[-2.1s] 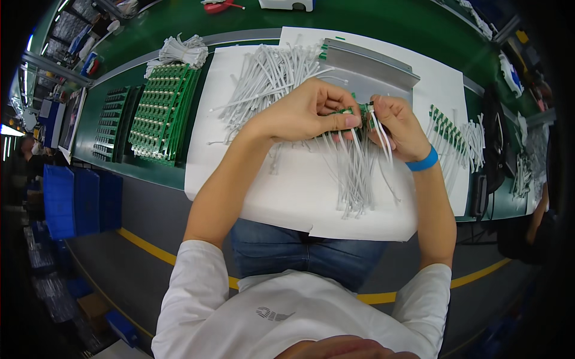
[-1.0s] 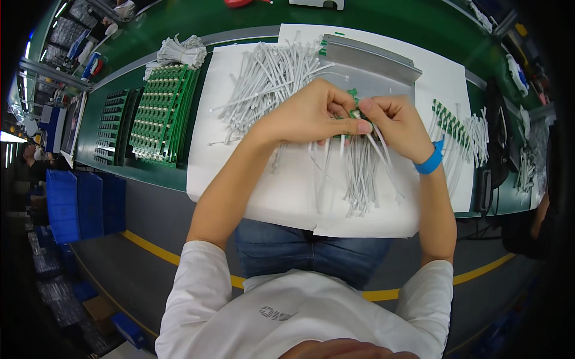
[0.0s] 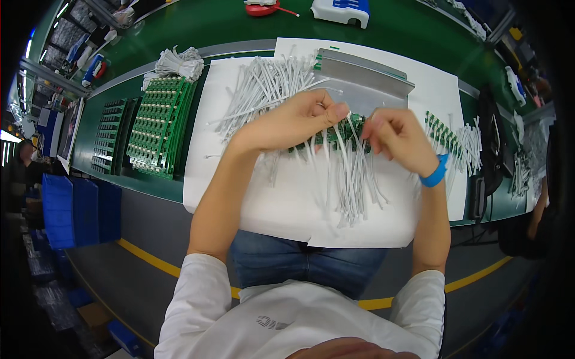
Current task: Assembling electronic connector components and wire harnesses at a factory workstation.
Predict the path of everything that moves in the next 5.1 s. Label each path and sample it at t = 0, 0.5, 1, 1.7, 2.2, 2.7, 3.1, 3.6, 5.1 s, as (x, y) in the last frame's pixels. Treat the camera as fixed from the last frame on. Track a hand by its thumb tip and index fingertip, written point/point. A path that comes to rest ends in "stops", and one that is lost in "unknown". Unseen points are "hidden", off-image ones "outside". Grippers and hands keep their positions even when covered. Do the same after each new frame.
green circuit board strip with white wires: (329, 114) (333, 120) (336, 121) (325, 121) (332, 134) (320, 120) (333, 123) (332, 118) (343, 123)
left hand: (346, 105)/(329, 125) (350, 136)/(353, 123) (356, 133)/(351, 137) (334, 133)/(333, 136) (346, 150)/(336, 152) (336, 136)/(336, 136) (346, 141)/(350, 136) (344, 136)/(346, 135) (344, 135)/(345, 138)
right hand: (367, 118)/(370, 140) (353, 121)/(360, 145) (357, 118)/(356, 144) (356, 119)/(379, 136) (367, 106)/(388, 128) (357, 120)/(366, 135) (348, 122)/(346, 138) (356, 122)/(370, 145) (353, 123)/(356, 135)

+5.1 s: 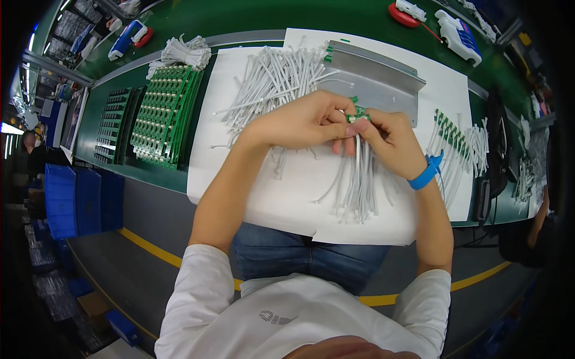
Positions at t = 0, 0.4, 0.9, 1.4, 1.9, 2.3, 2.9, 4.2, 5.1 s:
green circuit board strip with white wires: (354, 118) (367, 127) hidden hidden hidden hidden hidden hidden hidden
green circuit board strip with white wires: (452, 134) (452, 134) (455, 134) (457, 134) (458, 134) (503, 150) (354, 106) (331, 127) (340, 113)
left hand: (354, 130)/(355, 133) (367, 144)/(371, 153) (353, 130)/(335, 136) (368, 119)/(352, 122) (365, 108)/(353, 111) (360, 86)/(356, 91) (358, 119)/(366, 101) (355, 136)/(357, 135) (358, 127)/(352, 130)
right hand: (364, 118)/(366, 131) (373, 122)/(367, 149) (408, 105)/(420, 115) (457, 149)/(467, 140) (460, 148)/(470, 137) (499, 155)/(508, 152) (384, 108)/(385, 117) (380, 103)/(400, 127) (404, 135)/(418, 145)

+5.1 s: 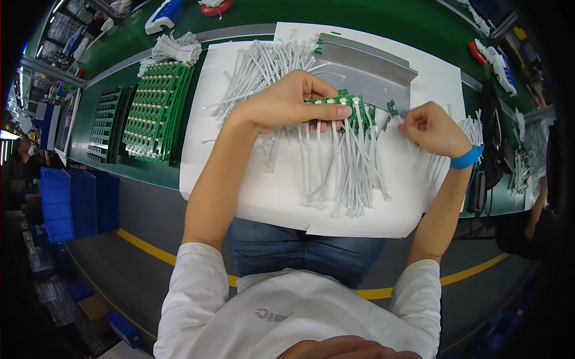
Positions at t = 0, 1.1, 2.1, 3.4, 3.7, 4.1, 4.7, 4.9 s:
green circuit board strip with white wires: (329, 101) (342, 113) (346, 118) (340, 116) (339, 112) (340, 103) (350, 114) (344, 110)
left hand: (349, 117)/(343, 120) (355, 131)/(353, 135) (359, 134)/(355, 131) (358, 137)/(365, 131) (352, 133)/(366, 112) (353, 116)/(350, 112) (359, 133)/(362, 136) (358, 125)/(359, 129)
right hand: (397, 125)/(411, 135) (360, 120)/(357, 135) (353, 126)/(357, 142) (378, 130)/(392, 148) (384, 123)/(405, 144) (383, 115)/(395, 132) (368, 117)/(374, 137) (384, 114)/(398, 135)

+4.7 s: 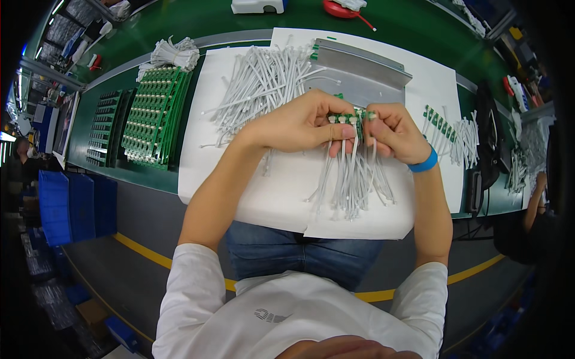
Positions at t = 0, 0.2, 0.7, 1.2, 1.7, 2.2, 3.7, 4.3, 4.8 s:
green circuit board strip with white wires: (347, 118) (341, 114) (346, 114) (344, 116) (342, 105) (350, 110) hidden hidden hidden
green circuit board strip with white wires: (440, 123) (440, 123) (440, 123) (440, 123) hidden hidden (442, 126) (448, 106) (334, 76)
left hand: (356, 137)/(359, 140) (355, 129)/(356, 133) (352, 127)/(361, 115) (350, 131)/(351, 130) (352, 117)/(355, 115) (351, 122)/(354, 113) (352, 107)/(335, 105) (344, 89)/(370, 83) (338, 67)/(356, 74)
right hand: (365, 121)/(371, 140) (381, 117)/(395, 139) (379, 105)/(388, 139) (351, 120)/(355, 131) (390, 111)/(403, 139) (386, 100)/(396, 128) (436, 133)/(443, 120) (440, 123)/(448, 102) (380, 75)/(372, 80)

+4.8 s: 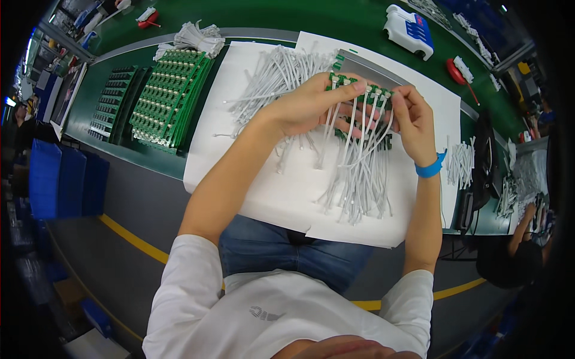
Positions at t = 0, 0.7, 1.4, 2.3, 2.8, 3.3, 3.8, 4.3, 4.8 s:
green circuit board strip with white wires: (361, 88) (346, 125) (340, 124) (340, 118) (338, 94) (340, 91) (350, 101) (350, 102) (354, 111)
left hand: (364, 80)/(375, 89) (363, 141)/(366, 138) (357, 141)/(354, 139) (357, 134)/(361, 130) (345, 109)/(350, 100) (346, 97)/(355, 94) (363, 116)/(361, 108) (365, 113)/(363, 108) (362, 127)/(361, 126)
right hand: (397, 93)/(388, 96) (366, 119)/(376, 144) (375, 109)/(388, 135) (368, 120)/(379, 136) (366, 180)/(370, 163) (391, 136)/(401, 138) (390, 145)/(403, 156) (387, 107)/(386, 115) (371, 113)/(374, 128)

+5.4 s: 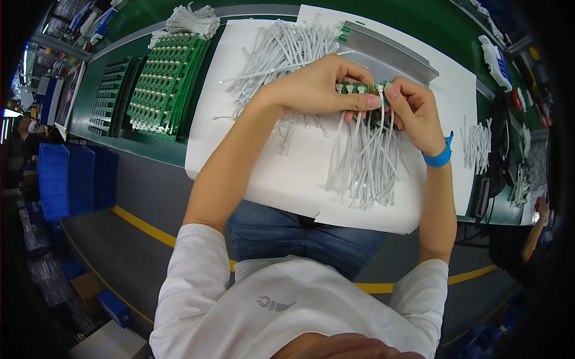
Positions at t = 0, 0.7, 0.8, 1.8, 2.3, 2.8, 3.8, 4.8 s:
bunch of small green boards with white wires: (371, 153) (371, 153) (371, 153) (371, 153) (371, 153) (371, 153) (360, 140) (382, 124)
left hand: (378, 107)/(375, 109) (378, 115)/(373, 116) (376, 115)/(369, 116) (365, 101)/(368, 97) (355, 97)/(353, 99) (352, 90)/(357, 91) (348, 66)/(333, 83) (340, 51)/(352, 78)
right hand: (386, 87)/(387, 107) (395, 91)/(391, 120) (392, 91)/(392, 120) (376, 93)/(385, 109) (372, 91)/(362, 108) (361, 92)/(365, 100) (382, 134)/(425, 124) (388, 149)/(395, 150)

